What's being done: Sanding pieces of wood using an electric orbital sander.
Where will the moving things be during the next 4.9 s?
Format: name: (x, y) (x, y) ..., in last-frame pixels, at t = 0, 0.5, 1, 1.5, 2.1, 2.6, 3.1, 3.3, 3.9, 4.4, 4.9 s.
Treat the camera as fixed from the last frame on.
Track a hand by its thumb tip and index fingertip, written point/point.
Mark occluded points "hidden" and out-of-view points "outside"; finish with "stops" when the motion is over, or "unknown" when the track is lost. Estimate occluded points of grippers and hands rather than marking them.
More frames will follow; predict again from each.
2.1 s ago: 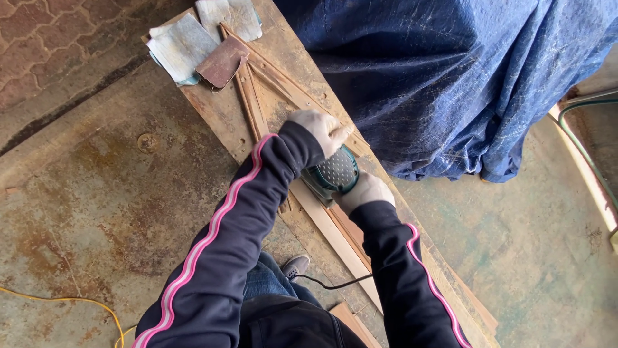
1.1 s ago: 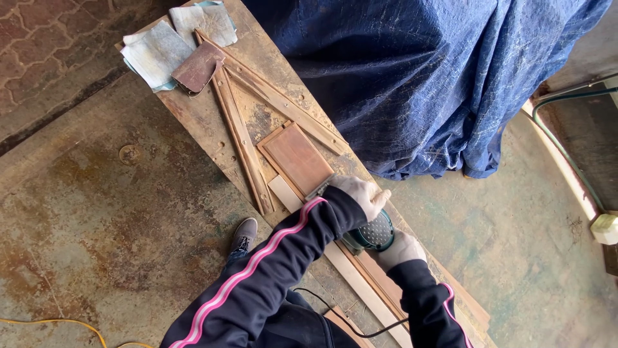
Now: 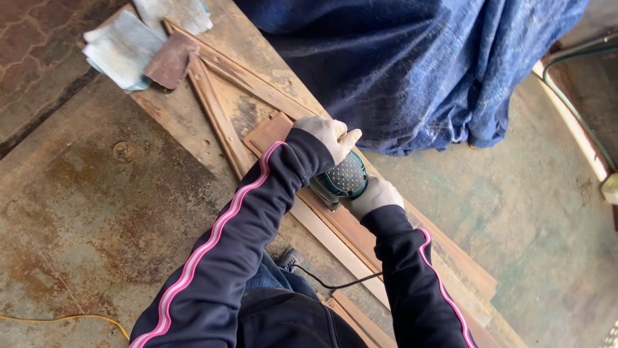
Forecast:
teal electric orbital sander: (341, 176) (417, 266) (458, 310) (481, 333) (474, 335) (440, 306) (404, 264) (396, 253) (400, 261) (464, 329) outside
left hand: (360, 131)/(338, 142) (446, 238)/(420, 235) (489, 292)/(464, 285) (509, 317)/(486, 311) (502, 317)/(478, 312) (468, 287)/(445, 280) (428, 238)/(402, 240) (418, 224)/(393, 229) (420, 229)/(408, 229) (496, 309)/(473, 306) (527, 345)/(504, 334)
right hand: (340, 197)/(356, 188) (410, 281)/(424, 282) (446, 322)/(461, 323) (472, 344)/(481, 339) (464, 344)/(474, 340) (433, 317)/(444, 310) (403, 281)/(412, 271) (398, 269)/(402, 261) (412, 283)/(410, 271) (463, 341)/(466, 331) outside

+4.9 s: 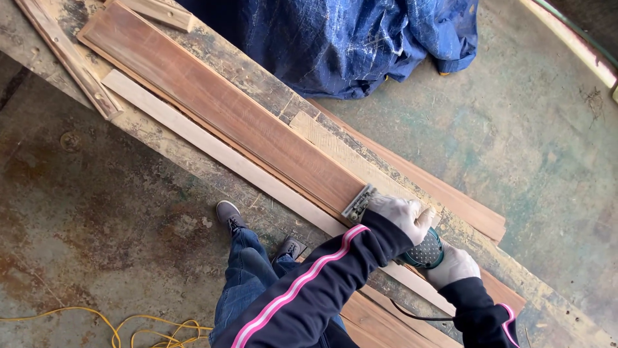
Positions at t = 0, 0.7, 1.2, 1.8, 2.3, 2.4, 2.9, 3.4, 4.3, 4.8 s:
teal electric orbital sander: (418, 247) (359, 196) (448, 265) (369, 217) (260, 139) (262, 140) (413, 235) (427, 234) (224, 85) (363, 189)
left hand: (431, 210)/(413, 210) (369, 154)/(354, 168) (461, 230)/(440, 231) (378, 182)/(359, 189) (261, 91)/(253, 109) (263, 91)/(256, 109) (423, 195)/(404, 201) (436, 195)/(418, 198) (221, 26)/(214, 53) (375, 145)/(359, 156)
right hand: (415, 262)/(433, 258) (365, 215)/(380, 208) (443, 276)/(456, 269) (372, 232)/(384, 219) (276, 161)/(289, 154) (280, 163)/(289, 154) (415, 247)/(427, 243) (427, 252)/(443, 247) (239, 114)/(262, 103) (362, 209)/(379, 202)

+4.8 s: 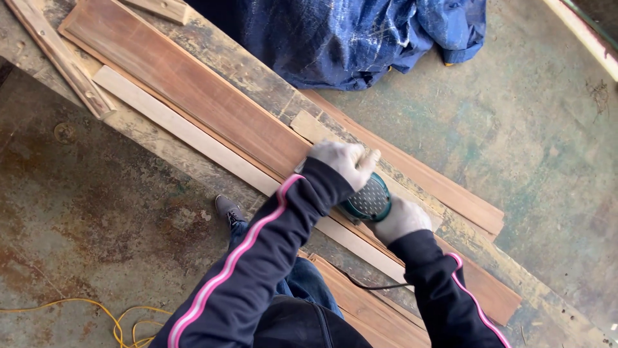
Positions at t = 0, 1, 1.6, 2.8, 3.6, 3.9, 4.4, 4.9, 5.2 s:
teal electric orbital sander: (363, 196) (352, 204) (158, 86) (449, 277) (402, 216) (450, 271) (398, 242) (300, 171) (245, 143)
left hand: (377, 152)/(360, 162) (355, 157)/(340, 164) (141, 18)/(147, 44) (467, 247)/(444, 244) (417, 176)/(395, 186) (467, 240)/(443, 240) (415, 207)/(395, 207) (312, 122)/(292, 142) (248, 82)/(234, 109)
right hand: (362, 217)/(379, 208) (355, 221)/(376, 217) (171, 118)/(205, 105) (440, 287)/(459, 282) (401, 234)/(417, 225) (446, 281)/(458, 276) (393, 256)/(412, 250) (302, 196)/(329, 183) (250, 169)/(275, 153)

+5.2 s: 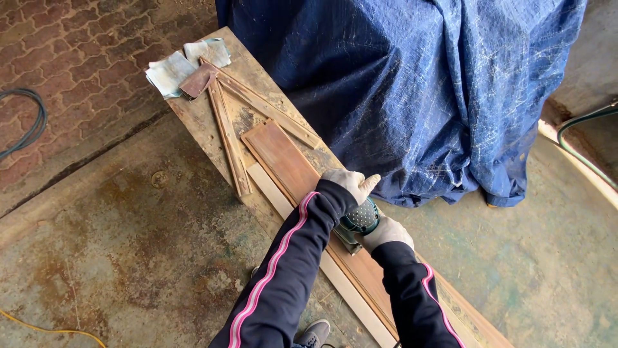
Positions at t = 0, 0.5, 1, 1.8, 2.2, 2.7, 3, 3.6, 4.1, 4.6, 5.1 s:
teal electric orbital sander: (356, 216) (297, 151) (332, 189) (381, 261) (331, 178) (334, 182) (378, 242) outside (368, 253) (294, 161) (357, 246)
left hand: (379, 177)/(356, 190) (315, 112)/(300, 129) (349, 145)/(333, 160) (399, 217)/(379, 227) (345, 134)/(330, 150) (348, 138)/(334, 152) (400, 201)/(381, 209) (456, 317)/(433, 315) (380, 213)/(363, 222) (301, 121)/(295, 135) (367, 204)/(351, 216)
right hand: (355, 236)/(373, 229) (295, 172)/(315, 169) (326, 208)/(348, 207) (372, 275)/(399, 280) (325, 195)/(346, 193) (329, 198)/(351, 194) (369, 257)/(391, 259) outside (364, 270)/(383, 266) (295, 184)/(313, 177) (356, 262)/(372, 257)

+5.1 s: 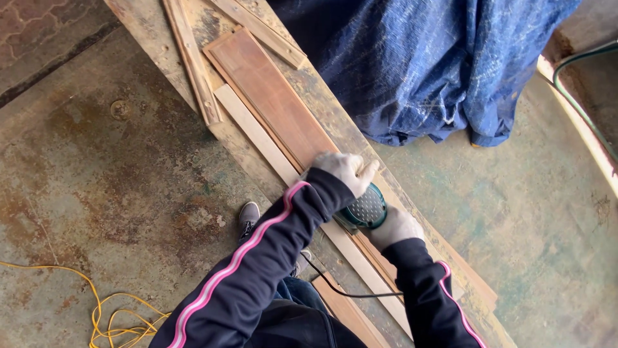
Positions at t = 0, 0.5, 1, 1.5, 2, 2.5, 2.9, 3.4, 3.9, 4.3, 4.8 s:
teal electric orbital sander: (361, 206) (461, 316) (474, 323) (429, 249) (377, 198) (432, 274) (501, 344) outside outside outside outside
left hand: (376, 161)/(355, 173) (487, 287)/(460, 284) (498, 297)/(474, 294) (449, 215)/(428, 219) (387, 162)/(383, 171) (448, 245)/(439, 242) (533, 327)/(509, 321) (530, 339)/(508, 333) (537, 347)/(513, 341) (541, 341)/(517, 337) (530, 343)/(508, 338)
right hand: (359, 222)/(375, 214) (454, 326)/(466, 324) (468, 338)/(480, 336) (423, 264)/(438, 261) (390, 229)/(390, 223) (441, 302)/(439, 290) outside/(496, 345) outside outside outside outside

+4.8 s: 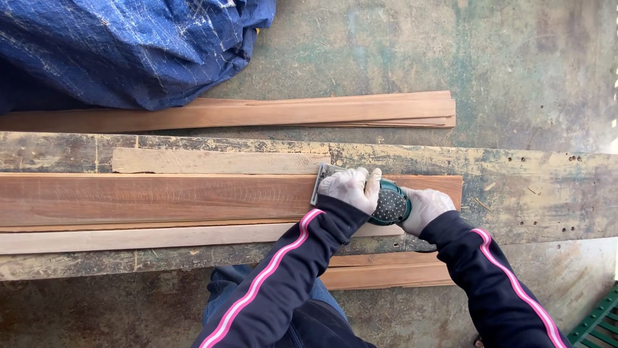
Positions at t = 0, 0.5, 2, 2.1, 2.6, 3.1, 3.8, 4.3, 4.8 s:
teal electric orbital sander: (385, 203) (296, 194) (215, 195) (182, 198) (40, 215) (246, 192) (403, 210) (284, 219) (236, 222)
left hand: (376, 173)/(363, 183) (276, 164)/(276, 171) (177, 160)/(184, 173) (141, 164)/(154, 171) outside/(43, 165) (236, 139)/(236, 151) (407, 173)/(384, 181) (266, 183)/(264, 188) (206, 186)/(211, 193)
right hand: (395, 215)/(393, 198) (325, 201)/(320, 187) (235, 207)/(249, 193) (209, 209)/(219, 196) (94, 229)/(104, 220) (259, 211)/(275, 201) (405, 227)/(416, 211) (306, 230)/(309, 210) (267, 230)/(270, 212)

